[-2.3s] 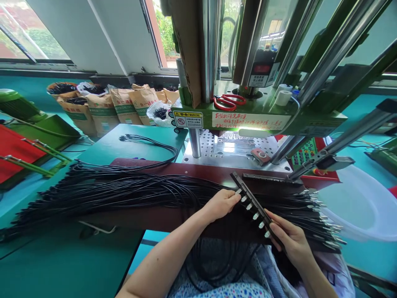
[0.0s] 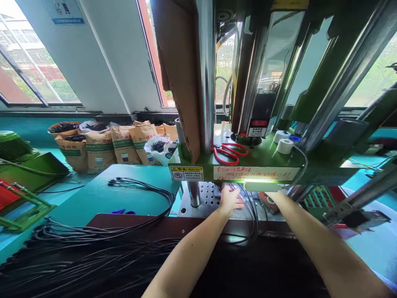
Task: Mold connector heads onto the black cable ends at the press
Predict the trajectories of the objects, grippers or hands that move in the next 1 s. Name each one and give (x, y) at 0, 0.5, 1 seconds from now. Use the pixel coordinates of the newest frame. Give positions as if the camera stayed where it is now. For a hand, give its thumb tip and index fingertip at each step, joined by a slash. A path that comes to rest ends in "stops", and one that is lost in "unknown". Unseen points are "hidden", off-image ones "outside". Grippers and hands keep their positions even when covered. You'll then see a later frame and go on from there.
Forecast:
left hand: (239, 190)/(239, 189) (226, 190)/(228, 186) (234, 188)/(232, 185)

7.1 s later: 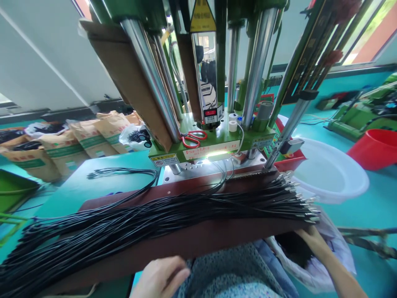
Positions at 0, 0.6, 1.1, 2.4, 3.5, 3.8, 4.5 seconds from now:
bunch of black cables: hidden hidden hidden (260, 186) (241, 179) (259, 202) (249, 264)
left hand: (187, 267)/(185, 276) (234, 204)/(232, 198) (227, 185)/(230, 186) (232, 192)/(235, 187) (231, 183)/(232, 187) (237, 213)/(242, 214) (269, 230)/(273, 241)
right hand: (291, 224)/(289, 220) (306, 254)/(297, 232) (270, 250)/(257, 238) (294, 189)/(293, 168) (255, 192)/(247, 178) (297, 172)/(289, 166) (254, 199)/(237, 195)

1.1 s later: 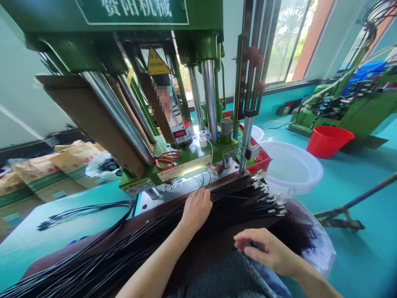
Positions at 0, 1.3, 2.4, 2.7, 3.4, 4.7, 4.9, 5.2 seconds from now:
bunch of black cables: hidden (229, 192) (213, 190) (231, 208) (229, 272) (220, 272) (225, 274) (223, 274)
left hand: (204, 198)/(207, 199) (207, 204)/(210, 198) (204, 195)/(207, 198) (215, 224)/(220, 224) (241, 231)/(248, 241) (238, 213)/(233, 220) (245, 218)/(239, 222) (245, 218)/(239, 222)
right hand: (244, 251)/(234, 243) (253, 189)/(250, 171) (224, 199)/(218, 188) (253, 173)/(247, 169) (224, 206)/(210, 205) (242, 205)/(242, 212) (242, 205)/(237, 206) (242, 208)/(236, 205)

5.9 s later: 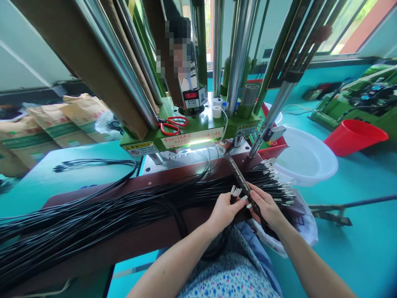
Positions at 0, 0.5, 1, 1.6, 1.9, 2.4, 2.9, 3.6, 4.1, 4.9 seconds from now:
slotted metal jig bar: (244, 185) (238, 187) (236, 187) (230, 190) (227, 190) (222, 193) (219, 194) (217, 197) (216, 197) (221, 183)
bunch of black cables: (220, 242) (216, 242) (216, 240) (216, 242) (214, 242) (212, 246) (210, 245) (210, 246) (209, 244) (218, 226)
left hand: (247, 200)/(240, 206) (246, 202)/(239, 208) (239, 194)/(234, 199) unknown
right hand: (249, 190)/(242, 182) (246, 195)/(240, 184) (248, 193)/(242, 181) (246, 196)/(240, 184) (245, 197)/(238, 185) (244, 199)/(237, 188) (245, 202)/(237, 190) (246, 202)/(237, 191) (246, 203)/(235, 193) (255, 188)/(247, 178)

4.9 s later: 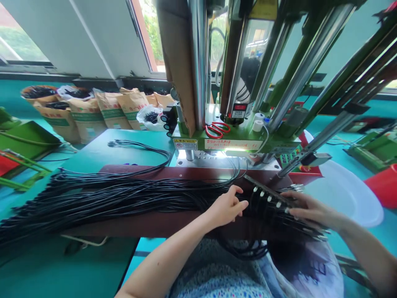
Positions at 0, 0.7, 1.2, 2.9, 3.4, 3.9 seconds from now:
slotted metal jig bar: (272, 194) (256, 178) (252, 172) stops
bunch of black cables: (248, 236) (246, 216) (248, 203) stops
left hand: (247, 203)/(244, 195) (221, 176)/(220, 179) (218, 171)/(217, 174) stops
right hand: (288, 210)/(276, 198) (260, 183)/(252, 182) (255, 173)/(251, 175) (255, 169)/(251, 170) (226, 136)/(227, 132) (241, 157)/(237, 154)

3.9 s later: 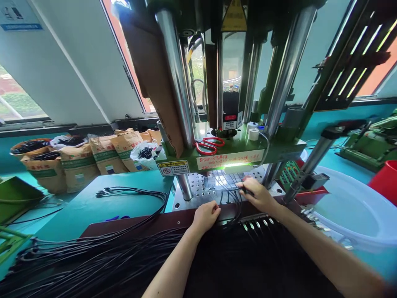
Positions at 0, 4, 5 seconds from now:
bunch of black cables: (236, 211) (159, 197) (165, 200)
left hand: (218, 209)/(218, 212) (167, 203)/(162, 205) (206, 255)/(206, 252)

